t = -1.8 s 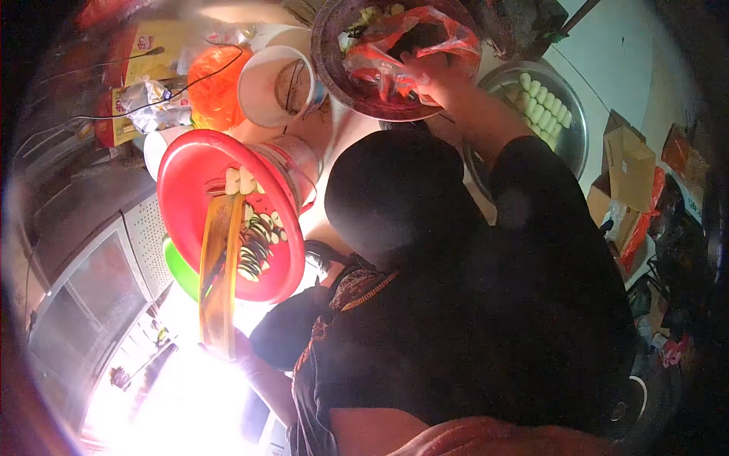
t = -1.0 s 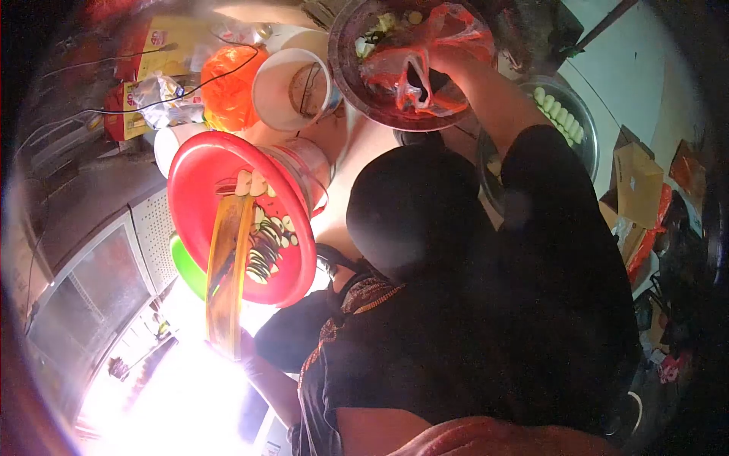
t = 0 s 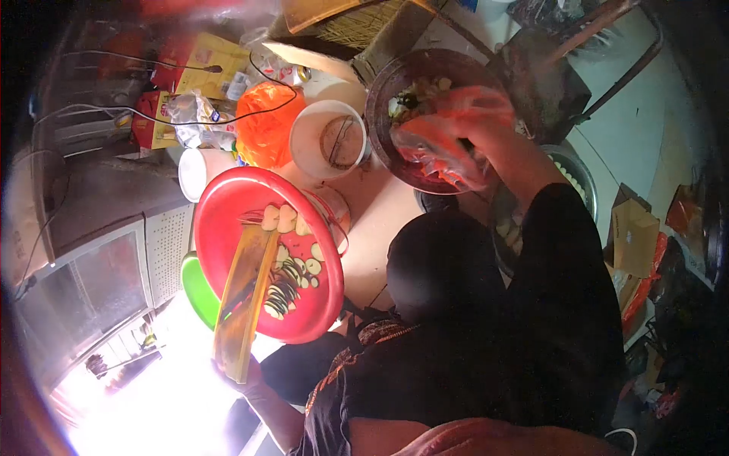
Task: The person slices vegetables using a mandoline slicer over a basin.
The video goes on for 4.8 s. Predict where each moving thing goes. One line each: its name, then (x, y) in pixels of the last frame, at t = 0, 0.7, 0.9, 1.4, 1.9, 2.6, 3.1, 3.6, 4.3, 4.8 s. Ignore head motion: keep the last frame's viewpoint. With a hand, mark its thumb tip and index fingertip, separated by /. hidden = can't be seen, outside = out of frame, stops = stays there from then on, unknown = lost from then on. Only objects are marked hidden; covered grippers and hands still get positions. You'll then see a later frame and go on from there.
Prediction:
yellow mandoline slicer: (243, 300) (242, 316) (237, 327) (237, 346) (232, 358) (232, 367) stops
dark purple eggplant: hidden hidden hidden (574, 173) (232, 306) (206, 325) (213, 288) (209, 335) (211, 335) (218, 276)
red plastic bag: (451, 135) (433, 183) (395, 197) stops
left hand: (213, 366)/(218, 339) (212, 359)/(218, 340) (212, 367)/(213, 346) (214, 372)/(209, 354) (214, 376)/(209, 359) (221, 373)/(219, 358) stops
right hand: (448, 134)/(433, 116) (478, 189)/(471, 162) (512, 182)/(513, 164) (657, 212)/(610, 163) (230, 313)/(204, 288) (213, 337)/(203, 316) (215, 299)/(210, 281) (211, 341)/(203, 330) (213, 340)/(210, 332) (223, 286)/(221, 276)

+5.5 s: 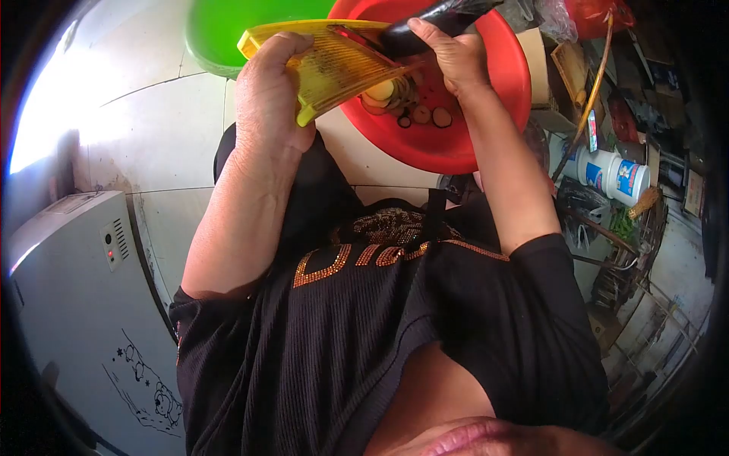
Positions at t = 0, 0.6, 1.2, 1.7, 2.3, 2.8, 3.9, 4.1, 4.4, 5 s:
dark purple eggplant: (439, 23) (440, 26) (422, 31) (424, 31) (425, 28) (420, 35) (415, 28) (424, 30) (430, 29) (422, 36)
left hand: (302, 35)/(303, 29) (306, 35)/(308, 32) (303, 40)/(309, 35) (309, 41)/(313, 37) (304, 43)/(310, 39) (305, 46)/(312, 40) (305, 46)/(311, 41) (308, 49)/(314, 43) (304, 35)/(309, 30) (300, 32)/(309, 27)
right hand: (416, 22)/(419, 19) (412, 32)/(423, 26) (388, 35)/(402, 32) (389, 40)/(406, 24) (398, 30)/(407, 32) (382, 51)/(395, 45) (382, 41)/(388, 32) (390, 45)/(404, 49) (413, 24)/(415, 26) (395, 56)/(403, 39)

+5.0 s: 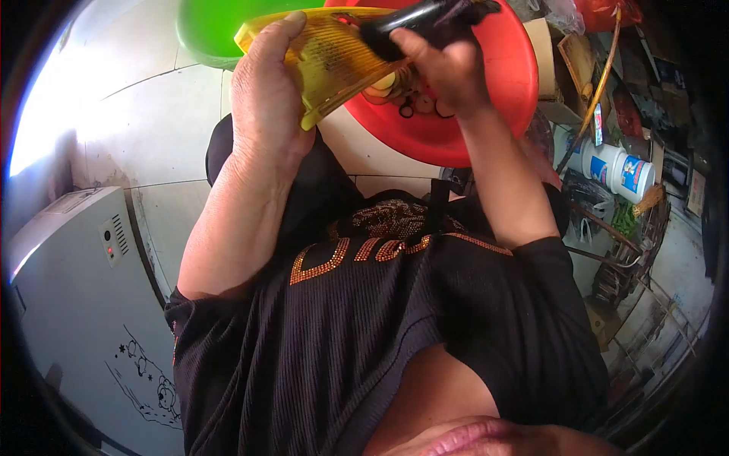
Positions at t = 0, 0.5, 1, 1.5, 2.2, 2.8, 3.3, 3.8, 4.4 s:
dark purple eggplant: (426, 23) (435, 19) (433, 17) (419, 20) (430, 15) (405, 25) (419, 16) (426, 19) (432, 20)
right hand: (397, 43)/(405, 25) (408, 28)/(415, 23) (408, 27)/(411, 21) (395, 41)/(398, 27) (403, 27)/(405, 25) (370, 49)/(378, 19) (388, 40)/(393, 41) (417, 18)/(417, 18) (417, 16)/(417, 15)

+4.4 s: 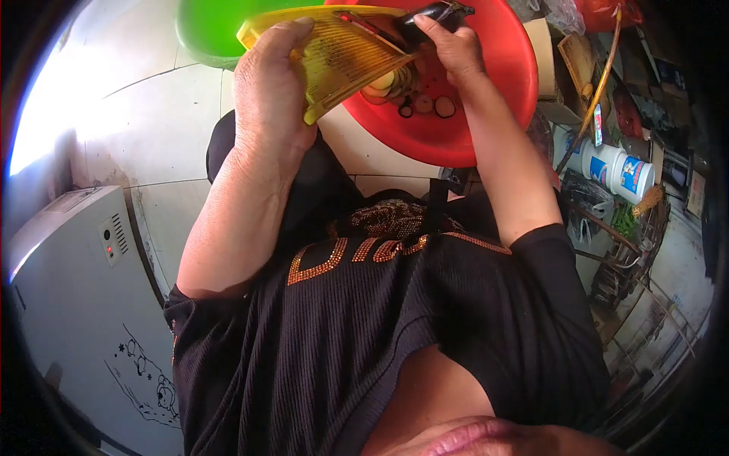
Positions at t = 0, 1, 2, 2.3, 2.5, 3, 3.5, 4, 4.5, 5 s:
yellow mandoline slicer: hidden (333, 53) (332, 53) (337, 51) (336, 51) (332, 54) (338, 54) (340, 52) (344, 50) (363, 49)
dark purple eggplant: (432, 21) (406, 21) (398, 25) (427, 21) (425, 22) (387, 33) (401, 25) (420, 24) (427, 24) (503, 61)
right hand: (416, 16)/(416, 15) (394, 30)/(396, 16) (382, 35)/(382, 22) (404, 27)/(408, 27) (421, 18)/(416, 17) (392, 37)/(387, 25) (401, 31)/(402, 10) (410, 21)/(409, 14) (415, 22)/(418, 20) (512, 59)/(507, 54)

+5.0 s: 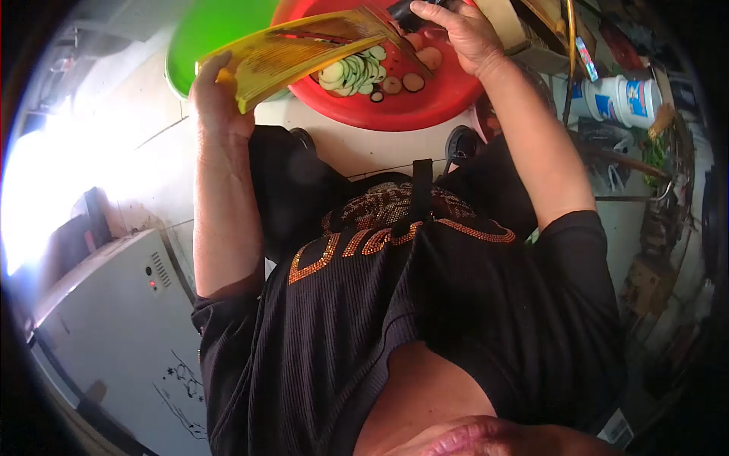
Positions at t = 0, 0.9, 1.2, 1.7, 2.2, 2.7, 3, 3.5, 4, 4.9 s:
yellow mandoline slicer: (294, 52) (468, 87) stops
dark purple eggplant: (412, 11) (440, 80) (448, 91) (458, 101) (472, 100) (457, 104) (468, 103) (490, 108) (450, 95) (475, 106)
left hand: (226, 53)/(230, 45) (456, 122)/(432, 51) (466, 128)/(453, 66) (483, 134)/(463, 88) (495, 126)/(482, 96) (487, 133)/(465, 96) (484, 120)/(479, 95) (489, 109)/(489, 78) (466, 129)/(450, 79) (487, 130)/(467, 81)
right hand: (417, 5)/(415, 4) (464, 94)/(439, 41) (470, 96)/(455, 41) (483, 94)/(462, 60) (488, 87)/(462, 62) (472, 104)/(456, 68) (478, 92)/(464, 61) (537, 64)/(532, 73) (481, 103)/(464, 82) (512, 88)/(501, 90)

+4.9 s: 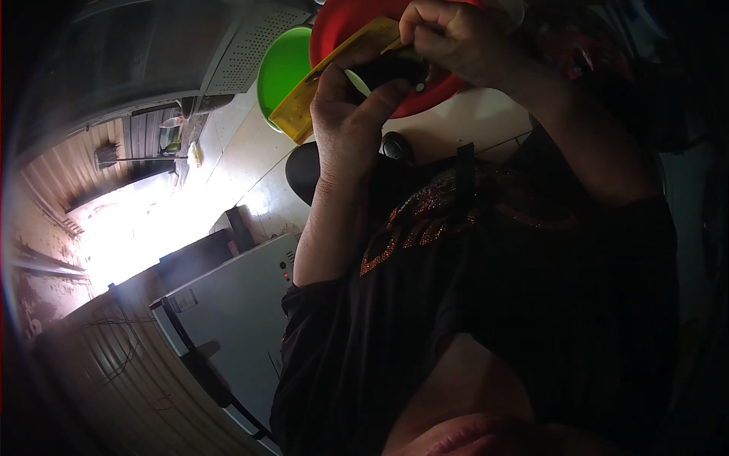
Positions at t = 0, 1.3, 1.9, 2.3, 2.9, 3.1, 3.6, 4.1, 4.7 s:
yellow mandoline slicer: (319, 82) (319, 82) (319, 82) (319, 82) (319, 82) (319, 82) (319, 82) (334, 77) (347, 86)
dark purple eggplant: (385, 73) (385, 78) (418, 104) (400, 83) (376, 58) (378, 37) outside (425, 3) (423, 14)
left hand: (403, 85)/(374, 58) (385, 94)/(374, 48) (398, 142)/(402, 87) unknown
right hand: (413, 35)/(409, 44) (405, 68)/(399, 67) (433, 7)/(432, 16) unknown

